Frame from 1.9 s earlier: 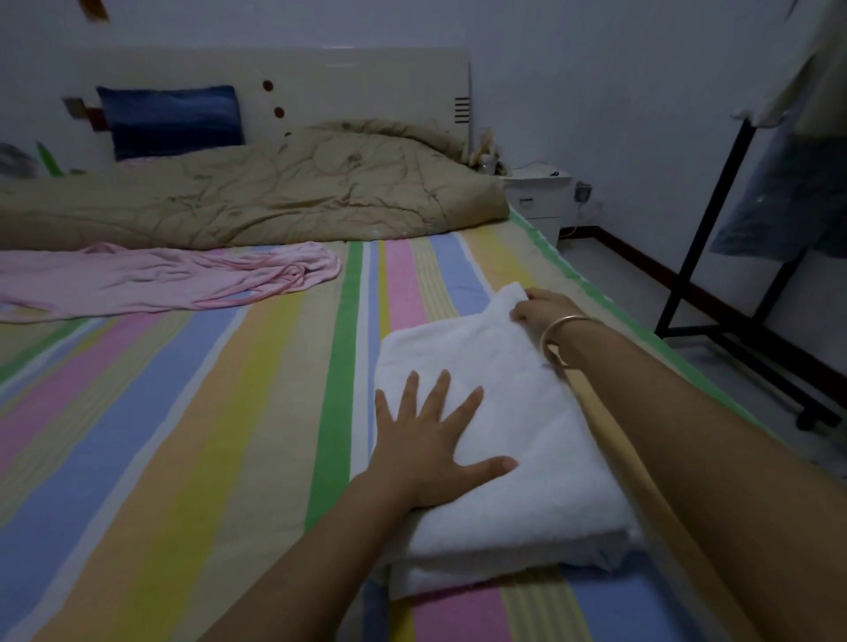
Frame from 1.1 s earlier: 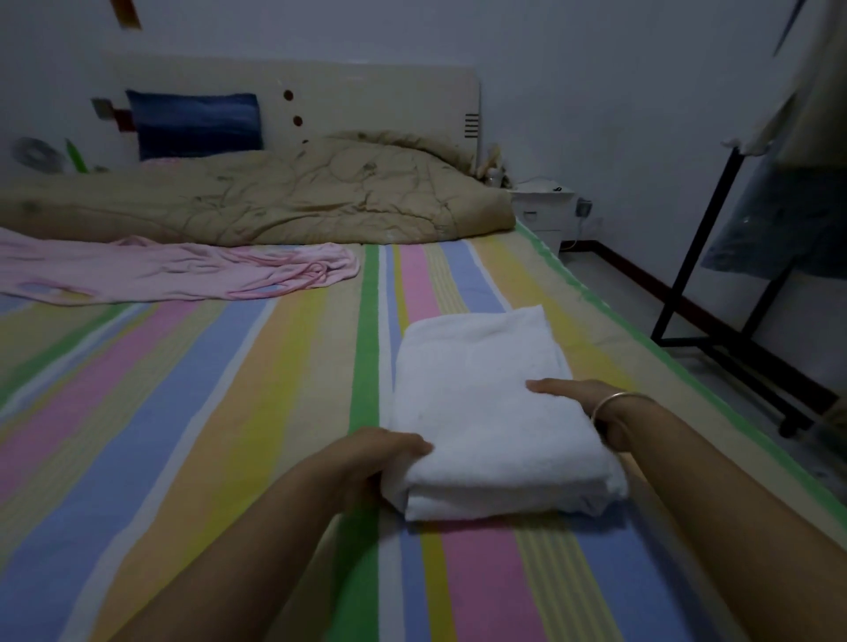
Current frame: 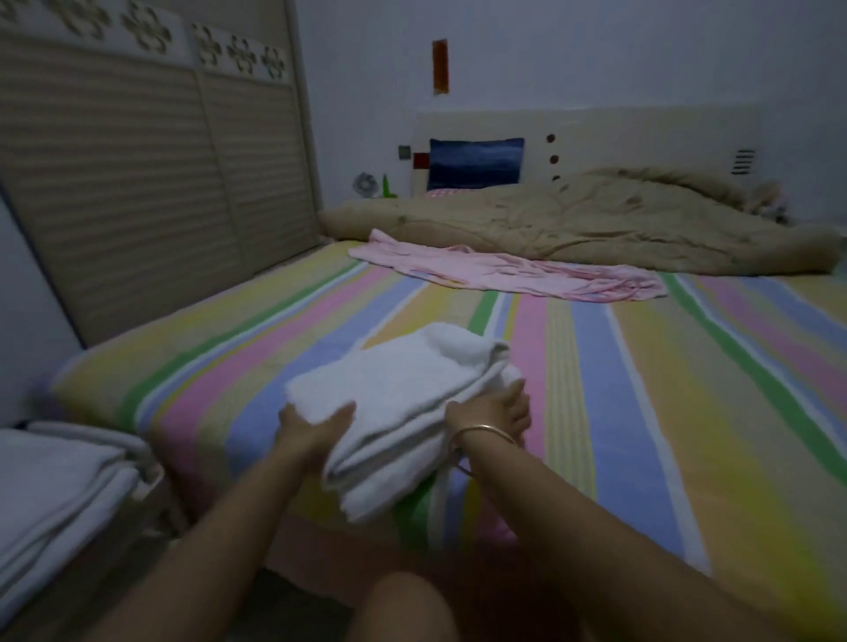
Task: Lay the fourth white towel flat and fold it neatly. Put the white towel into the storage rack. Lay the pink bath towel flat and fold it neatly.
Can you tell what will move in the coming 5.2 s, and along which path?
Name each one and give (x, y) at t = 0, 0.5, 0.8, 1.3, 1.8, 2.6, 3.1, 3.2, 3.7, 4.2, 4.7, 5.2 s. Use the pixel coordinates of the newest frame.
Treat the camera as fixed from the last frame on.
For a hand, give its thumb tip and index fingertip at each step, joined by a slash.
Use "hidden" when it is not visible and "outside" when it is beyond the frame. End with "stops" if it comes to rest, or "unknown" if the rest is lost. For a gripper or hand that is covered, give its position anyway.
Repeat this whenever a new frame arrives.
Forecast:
folded white towel: (397, 404) (401, 395) (409, 396) (340, 404) outside outside outside outside hidden hidden hidden hidden
pink bath towel: (500, 271) (500, 271) (500, 271) (500, 271) (500, 271) (500, 271) (500, 271) (500, 271) (500, 271) (500, 271) (519, 271) (573, 286)
left hand: (358, 388)/(294, 406) (365, 411)/(299, 421) (356, 424)/(349, 444) (246, 416)/(263, 439) outside outside (226, 363)/(229, 351) (303, 354)/(306, 342) (552, 348)/(546, 340) (550, 344)/(526, 335) (554, 340)/(527, 331) (587, 361)/(577, 355)
right hand: (458, 404)/(517, 382) (448, 373)/(475, 379) (459, 369)/(494, 366) (397, 396)/(424, 398) (82, 400)/(102, 351) (102, 420)/(115, 424) (284, 366)/(280, 355) (346, 345)/(340, 336) (602, 331)/(599, 317) (597, 322)/(596, 294) (590, 319)/(588, 312) (685, 351)/(687, 365)

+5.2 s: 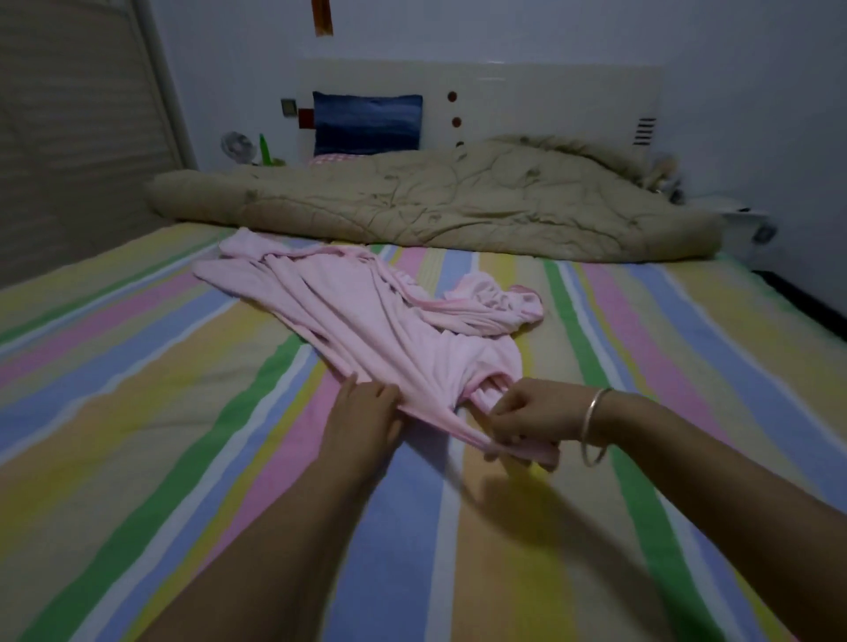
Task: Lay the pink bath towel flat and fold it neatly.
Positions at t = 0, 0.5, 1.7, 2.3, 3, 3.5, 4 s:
pink bath towel: (377, 318) (376, 390) (499, 561) (444, 431) (425, 421) (398, 417) (617, 490)
left hand: (399, 422)/(395, 410) (374, 571)/(338, 585) outside/(496, 636) (456, 333)/(453, 333) (687, 540)/(634, 490) unknown
right hand: (501, 431)/(499, 457) (525, 489)/(500, 485) (672, 524)/(655, 528) (585, 333)/(588, 343) (558, 405)/(558, 417) (540, 367)/(529, 375) outside

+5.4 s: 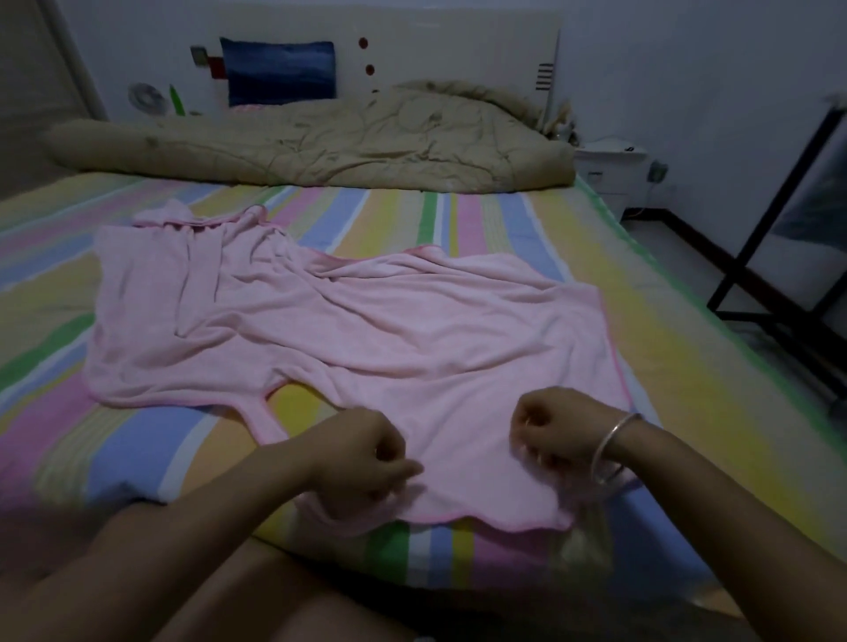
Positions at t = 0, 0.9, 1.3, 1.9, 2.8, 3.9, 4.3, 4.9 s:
pink bath towel: (364, 338) (377, 331) (372, 339) (373, 314) (414, 286) (380, 304) (363, 311) (341, 300)
left hand: (420, 462)/(386, 480) (604, 496)/(599, 505) (402, 288)/(411, 289) (373, 263)/(362, 262) (408, 235)/(385, 223) (454, 391)/(445, 361) (477, 419)/(470, 420) (199, 344)/(216, 340)
right hand: (516, 431)/(517, 437) (660, 410)/(673, 402) (538, 272)/(535, 276) (499, 277)/(509, 279) (503, 237)/(519, 225) (574, 442)/(554, 387) (585, 427)/(588, 431) (291, 373)/(276, 359)

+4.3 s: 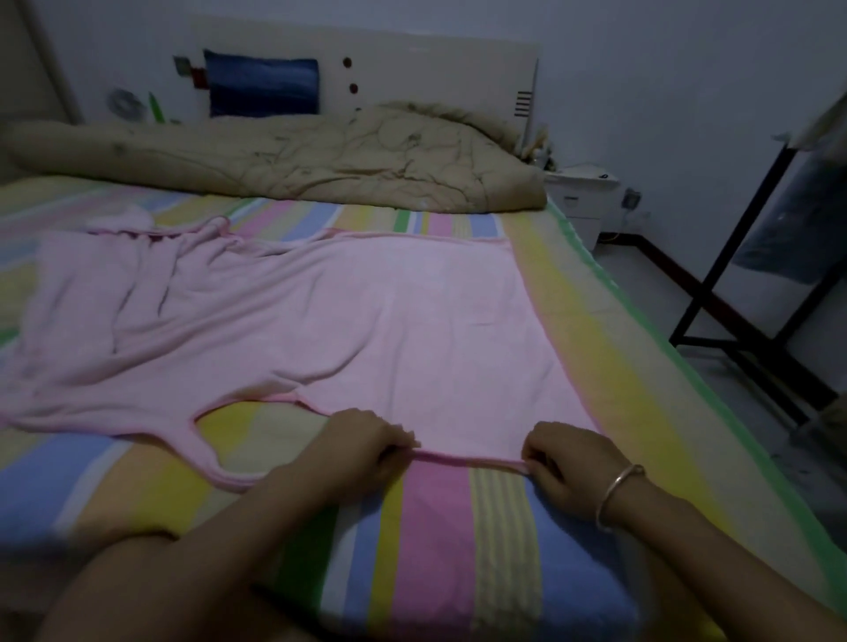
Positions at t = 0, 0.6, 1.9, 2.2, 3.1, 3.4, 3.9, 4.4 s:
pink bath towel: (298, 331) (277, 319) (174, 280) (53, 274) (86, 300) (83, 305) outside outside
left hand: (412, 448)/(408, 448) (120, 362)/(141, 358) outside outside outside outside outside outside
right hand: (523, 458)/(527, 461) (217, 396)/(204, 380) (25, 292)/(34, 292) outside outside outside outside outside

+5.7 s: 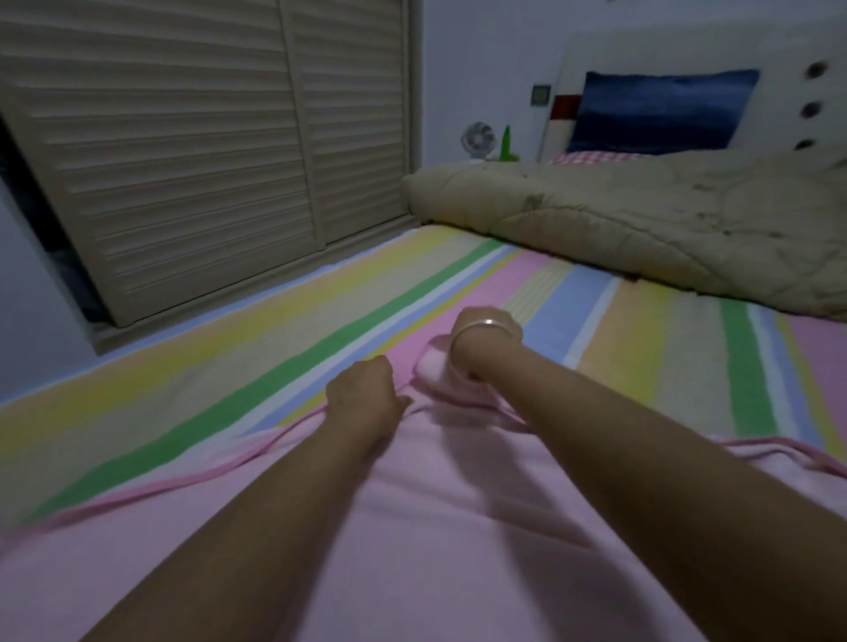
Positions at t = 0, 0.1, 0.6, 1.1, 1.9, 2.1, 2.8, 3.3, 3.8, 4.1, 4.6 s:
pink bath towel: (496, 543) (484, 520) (446, 408) (548, 448) outside outside hidden hidden hidden hidden hidden
left hand: (409, 391)/(385, 371) (402, 383)/(385, 373) (341, 335)/(346, 330) (360, 388)/(372, 370) outside/(45, 585) (26, 608)/(31, 556) unknown
right hand: (457, 351)/(468, 339) (478, 295)/(485, 291) (430, 295)/(433, 269) (378, 400)/(391, 365) outside outside unknown

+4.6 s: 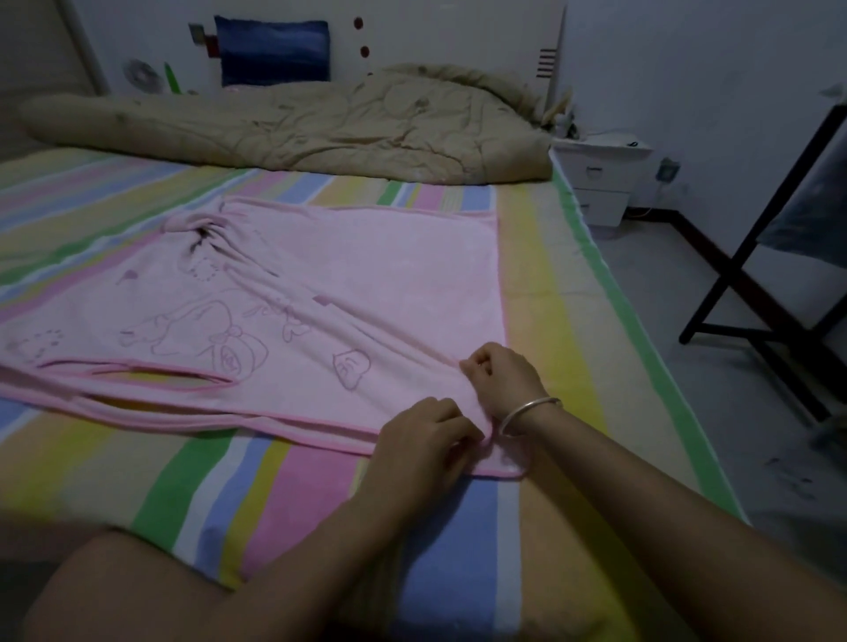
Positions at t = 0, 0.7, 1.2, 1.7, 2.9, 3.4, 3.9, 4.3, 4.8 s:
pink bath towel: (304, 311) (294, 320) (289, 309) (272, 300) (312, 304) (303, 291) (313, 316) (312, 297) (310, 294)
left hand: (480, 439)/(476, 442) (452, 466)/(474, 450) (59, 403)/(75, 373) outside (254, 283)/(264, 275) (278, 275)/(287, 274) (319, 277)/(327, 271) (361, 282)/(363, 273) (357, 284)/(360, 275)
right hand: (463, 358)/(470, 369) (489, 376)/(484, 360) (191, 389)/(194, 387) (156, 351)/(154, 355) (328, 260)/(343, 280) (299, 264)/(302, 280) (464, 201)/(470, 213) (424, 234)/(421, 240) (440, 193)/(437, 196)

